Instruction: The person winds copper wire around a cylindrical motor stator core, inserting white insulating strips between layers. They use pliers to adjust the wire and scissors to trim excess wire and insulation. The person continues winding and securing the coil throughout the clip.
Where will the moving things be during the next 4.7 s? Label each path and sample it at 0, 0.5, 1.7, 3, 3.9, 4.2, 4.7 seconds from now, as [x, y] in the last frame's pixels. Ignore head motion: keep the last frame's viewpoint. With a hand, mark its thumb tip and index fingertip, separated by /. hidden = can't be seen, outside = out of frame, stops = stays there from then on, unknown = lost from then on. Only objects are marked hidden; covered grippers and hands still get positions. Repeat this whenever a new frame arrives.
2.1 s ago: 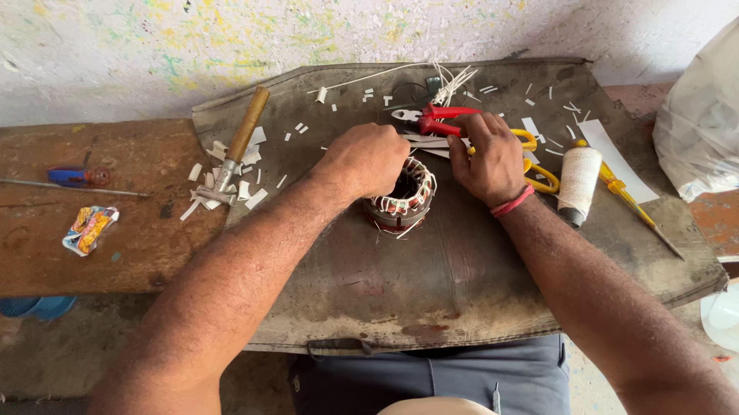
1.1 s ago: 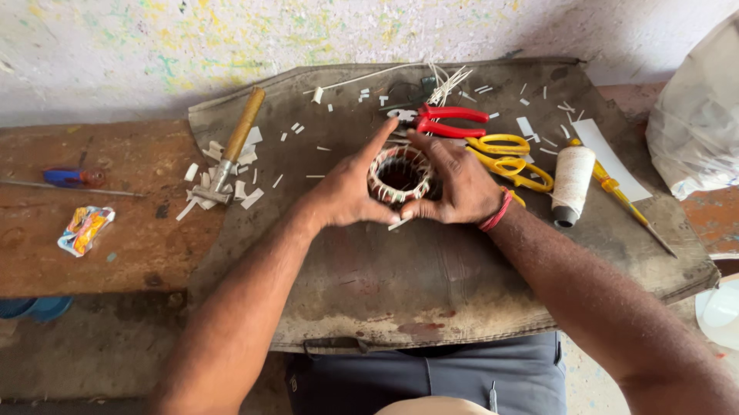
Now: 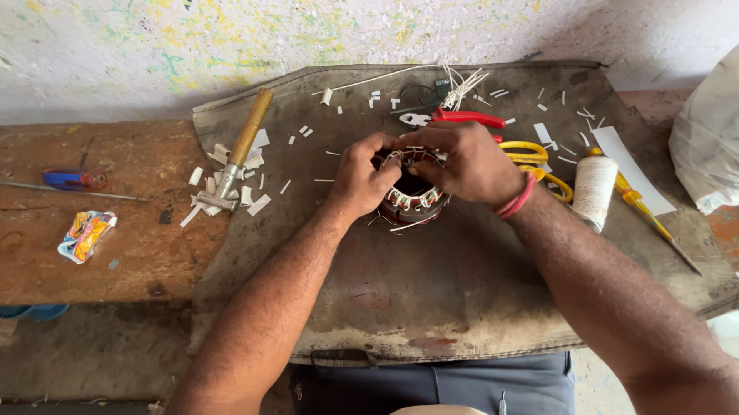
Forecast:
left hand: [395, 162]/[398, 147] [394, 163]/[395, 157] [394, 162]/[392, 156] [392, 163]/[391, 156] [384, 160]/[379, 159] [383, 160]/[377, 162] [391, 163]/[384, 161]
right hand: [415, 170]/[401, 144] [412, 166]/[409, 150] [412, 159]/[418, 156] [401, 162]/[405, 157] [398, 160]/[380, 156] [396, 160]/[389, 154] [404, 163]/[402, 155]

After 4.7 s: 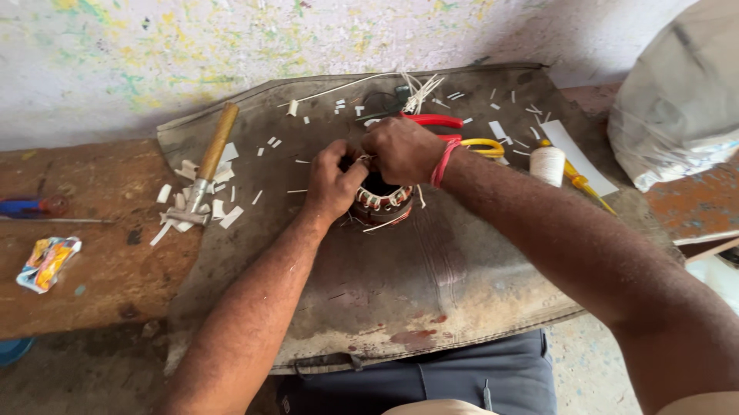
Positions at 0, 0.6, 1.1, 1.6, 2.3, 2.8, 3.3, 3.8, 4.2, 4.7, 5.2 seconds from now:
left hand: [364, 163]/[357, 162] [359, 149]/[362, 163] [368, 166]/[385, 148] [368, 168]/[384, 156] [385, 178]/[374, 147] [380, 222]/[377, 192] [383, 210]/[376, 209] [386, 212]/[387, 206] [390, 211]/[384, 203] [389, 211]/[383, 199] [393, 215]/[397, 207]
right hand: [376, 163]/[374, 156] [405, 129]/[402, 132] [401, 164]/[413, 160] [406, 173]/[423, 173] [398, 160]/[406, 149] [399, 207]/[389, 193] [398, 206]/[400, 205] [397, 206]/[401, 203] [403, 209]/[403, 204] [404, 205]/[397, 198] [402, 213]/[406, 212]

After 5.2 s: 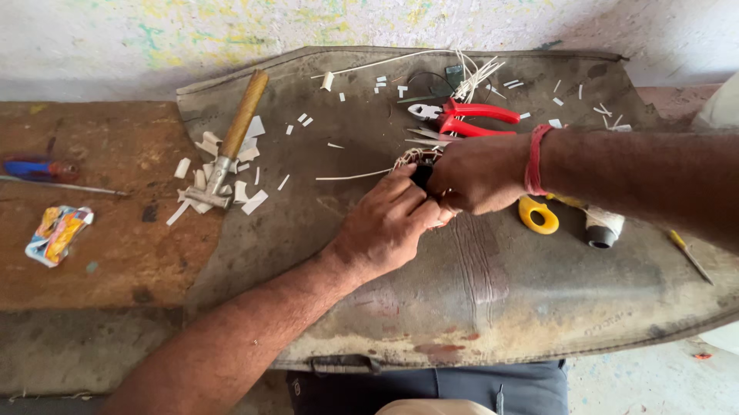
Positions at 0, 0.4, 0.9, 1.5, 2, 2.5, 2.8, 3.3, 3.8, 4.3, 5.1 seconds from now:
copper-wound motor stator: [425, 187] [419, 184] [433, 189] [429, 188] [429, 195] [445, 199] [445, 198] [439, 205] [442, 179] [441, 193] [443, 196]
left hand: [438, 216]/[446, 207] [433, 222]/[451, 212] [452, 225]/[439, 199] [443, 217]/[430, 216] [399, 226]/[419, 178] [439, 223]/[441, 204] [437, 220]/[441, 215] [437, 240]/[446, 233] [434, 219]/[439, 186] [433, 215]/[428, 214] [414, 234]/[421, 187]
right hand: [446, 211]/[448, 209] [449, 211]/[459, 203] [457, 223]/[441, 193] [459, 212]/[447, 197] [431, 238]/[420, 202] [448, 219]/[453, 212] [442, 223]/[458, 221] [454, 230]/[465, 230] [448, 223]/[442, 189] [458, 223]/[454, 212] [459, 219]/[452, 195]

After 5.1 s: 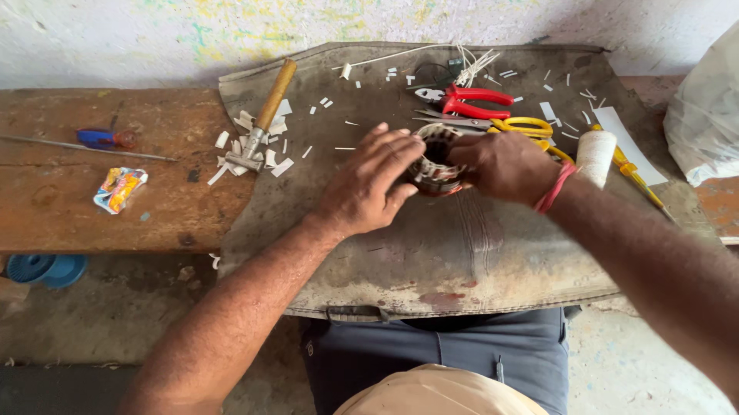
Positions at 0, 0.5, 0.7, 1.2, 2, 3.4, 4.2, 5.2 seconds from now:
left hand: [414, 190]/[419, 145] [436, 186]/[437, 171] [431, 184]/[438, 173] [440, 187]/[437, 180] [439, 175]/[435, 168] [452, 217]/[438, 158] [425, 152]/[408, 130] [416, 147]/[409, 148]
right hand: [453, 183]/[446, 164] [447, 178]/[444, 178] [442, 181]/[450, 188] [447, 185]/[451, 184] [452, 183]/[448, 161] [452, 155]/[467, 163] [444, 137]/[470, 144] [429, 144]/[421, 133]

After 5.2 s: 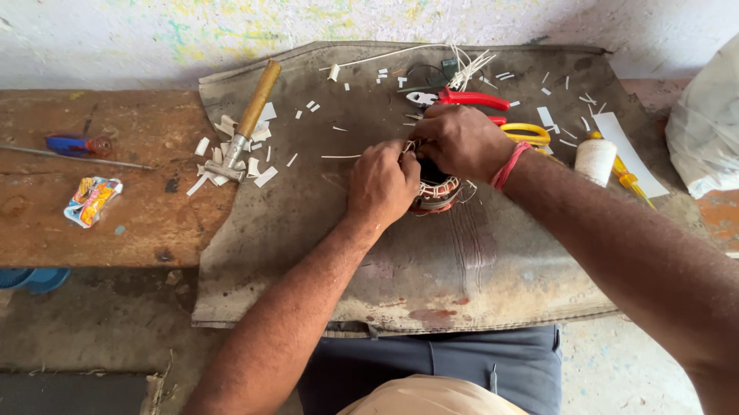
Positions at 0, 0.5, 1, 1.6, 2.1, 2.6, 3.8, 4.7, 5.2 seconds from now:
copper-wound motor stator: [432, 176] [432, 179] [437, 171] [420, 161] [407, 163] [413, 161] stops
red-handled pliers: [449, 101] [449, 101] [449, 101] [449, 101] [450, 101] [491, 105] [456, 173] stops
left hand: [410, 154]/[403, 155] [413, 152]/[406, 152] [454, 214]/[419, 125] [444, 199]/[393, 110] [408, 195]/[388, 197] [400, 189]/[389, 193] [404, 191]/[402, 193] stops
right hand: [424, 151]/[416, 138] [420, 151]/[419, 140] [483, 175]/[486, 161] [486, 122]/[506, 98] [465, 115]/[471, 102] [527, 117]/[503, 143] [489, 193]/[477, 160] [485, 188]/[489, 176] [488, 190]/[491, 167]

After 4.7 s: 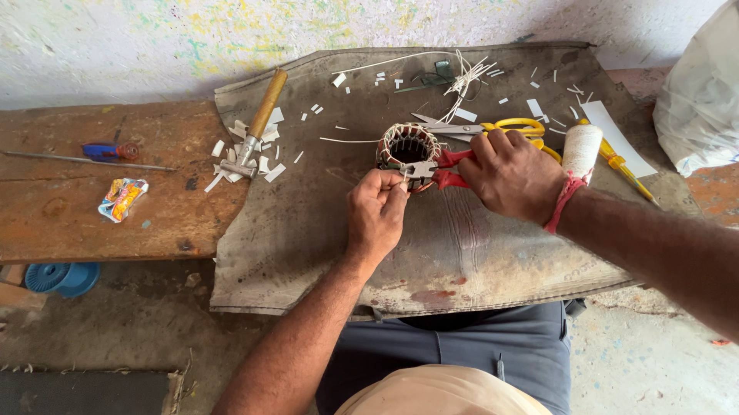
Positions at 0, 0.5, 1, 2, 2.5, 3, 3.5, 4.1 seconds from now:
red-handled pliers: [446, 167] [447, 167] [448, 181] [517, 132] stops
left hand: [403, 184]/[402, 186] [399, 185]/[401, 187] [387, 185]/[388, 186] [393, 168]/[400, 165] [388, 177]/[397, 170] [406, 158]/[409, 130] [401, 181]/[411, 159] [393, 185]/[405, 169]
right hand: [475, 175]/[479, 165] [477, 177]/[479, 156] [476, 189]/[479, 173] [406, 174]/[418, 171] [410, 183]/[421, 177] [448, 152]/[436, 136] [416, 175]/[420, 170] [410, 185]/[428, 182]

